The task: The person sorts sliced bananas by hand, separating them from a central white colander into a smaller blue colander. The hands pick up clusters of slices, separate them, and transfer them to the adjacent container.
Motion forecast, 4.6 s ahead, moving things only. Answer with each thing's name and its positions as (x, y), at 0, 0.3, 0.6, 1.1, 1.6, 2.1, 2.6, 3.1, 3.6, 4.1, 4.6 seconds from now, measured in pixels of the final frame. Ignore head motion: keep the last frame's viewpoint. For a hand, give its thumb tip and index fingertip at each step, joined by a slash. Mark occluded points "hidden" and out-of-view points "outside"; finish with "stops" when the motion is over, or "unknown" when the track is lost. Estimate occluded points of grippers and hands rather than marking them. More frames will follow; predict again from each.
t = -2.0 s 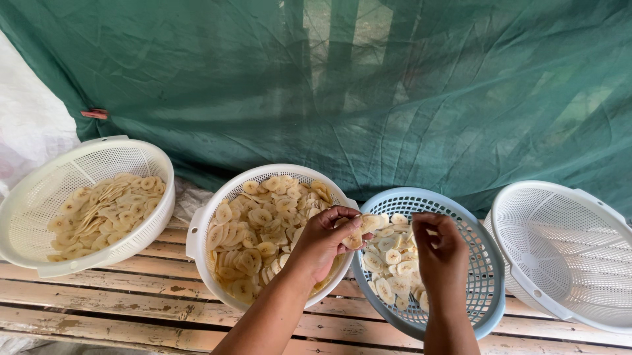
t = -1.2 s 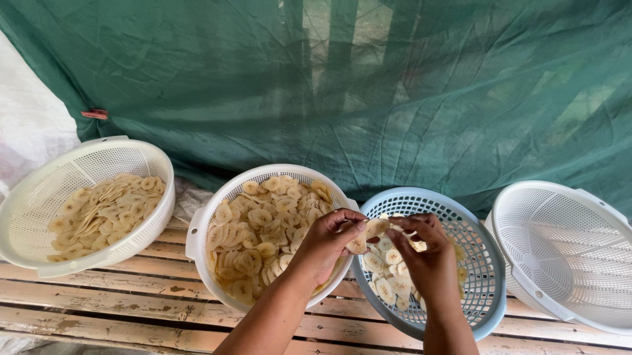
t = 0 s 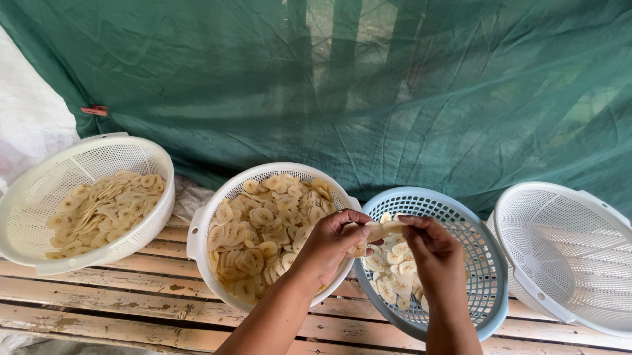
cluster of banana slices: (372, 235) (369, 234) (375, 235) (370, 235) (356, 228) (366, 229) (366, 225) (371, 229) stops
left hand: (367, 229)/(371, 224) (366, 228)/(370, 223) (371, 234)/(376, 227) (375, 234)/(373, 207) (344, 209)/(360, 204) (364, 228)/(376, 213) (360, 225)/(369, 210) (367, 226)/(376, 216) (365, 224)/(372, 214) (373, 229)/(382, 208) (368, 224)/(375, 207)
right hand: (407, 230)/(402, 221) (409, 229)/(405, 224) (397, 236)/(395, 227) (389, 242)/(386, 227) (397, 232)/(398, 223) (381, 244)/(378, 226) (405, 231)/(407, 224) (386, 240)/(382, 229) (382, 238)/(387, 225) (378, 238)/(384, 217) (388, 232)/(388, 219)

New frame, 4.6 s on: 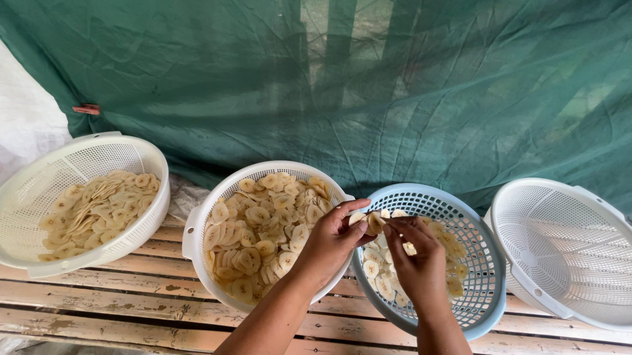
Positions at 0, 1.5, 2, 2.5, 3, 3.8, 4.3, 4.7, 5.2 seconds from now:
cluster of banana slices: hidden hidden hidden hidden (293, 201) (342, 202) (357, 209) (359, 208) (361, 206)
left hand: (365, 223)/(372, 206) (362, 223)/(364, 196) (323, 205)/(328, 199) (272, 237)/(275, 220) (293, 199)/(299, 185) (333, 213)/(337, 181) (351, 220)/(356, 193) (350, 212)/(357, 195) (357, 212)/(361, 200)
right hand: (385, 231)/(385, 218) (417, 221)/(414, 216) (423, 213)/(416, 211) (423, 211)/(418, 208) (374, 219)/(372, 205) (421, 214)/(432, 189) (367, 230)/(358, 213) (400, 206)/(402, 201) (369, 218)/(365, 207)

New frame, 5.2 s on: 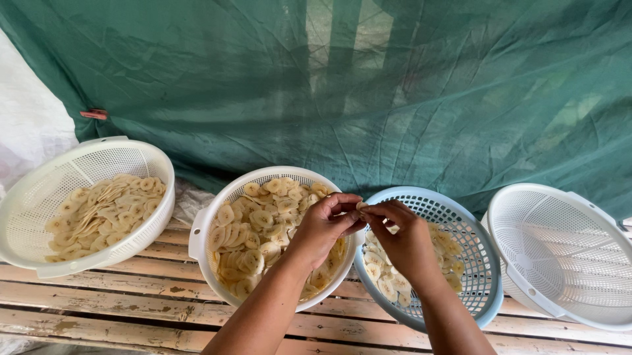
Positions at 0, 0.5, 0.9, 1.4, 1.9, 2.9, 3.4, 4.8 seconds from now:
cluster of banana slices: (360, 207) (362, 211) (362, 207) (366, 210) (368, 218) hidden hidden hidden
cluster of banana slices: hidden hidden hidden hidden hidden hidden (353, 187) (366, 193)
left hand: (357, 213)/(361, 202) (355, 212)/(359, 203) (360, 213)/(361, 202) (366, 220)/(367, 206) (366, 223)/(367, 204) (249, 223)/(265, 212) (353, 197)/(358, 179) (358, 202)/(366, 188)
right hand: (369, 219)/(365, 208) (403, 205)/(405, 195) (374, 221)/(371, 208) (376, 224)/(373, 213) (397, 217)/(398, 205) (413, 219)/(409, 217) (366, 198)/(371, 186) (388, 211)/(388, 191)

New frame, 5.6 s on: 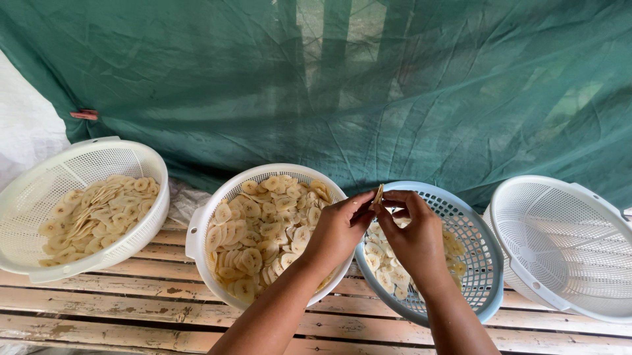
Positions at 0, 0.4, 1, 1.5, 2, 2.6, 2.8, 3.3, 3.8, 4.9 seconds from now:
cluster of banana slices: (378, 195) (379, 197) (380, 198) (373, 196) (381, 201) (379, 209) (379, 211) (383, 212) (379, 205) (378, 205)
left hand: (373, 213)/(376, 190) (375, 215)/(378, 197) (377, 210)/(376, 198) (363, 200)/(371, 194) (368, 207)/(375, 198) (374, 216)/(383, 205) (372, 219)/(382, 205) (375, 214)/(383, 208) (373, 210)/(385, 203) (372, 212)/(379, 205)
right hand: (378, 209)/(386, 196) (380, 208)/(388, 197) (395, 206)/(392, 198) (395, 213)/(399, 194) (406, 207)/(404, 196) (388, 227)/(385, 204) (391, 227)/(390, 205) (415, 212)/(415, 194) (384, 224)/(384, 205) (393, 214)/(394, 203)

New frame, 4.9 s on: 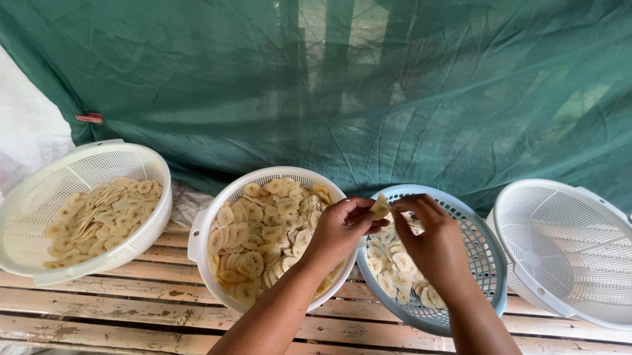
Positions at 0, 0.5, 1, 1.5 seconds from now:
cluster of banana slices: (380, 207) (383, 212) (383, 219) (376, 208)
left hand: (374, 214)/(381, 207) (375, 219)/(384, 211) (379, 219)/(383, 219) (371, 209)/(365, 206)
right hand: (395, 217)/(396, 205) (395, 222)/(398, 204) (387, 232)/(388, 217) (414, 225)/(414, 216)

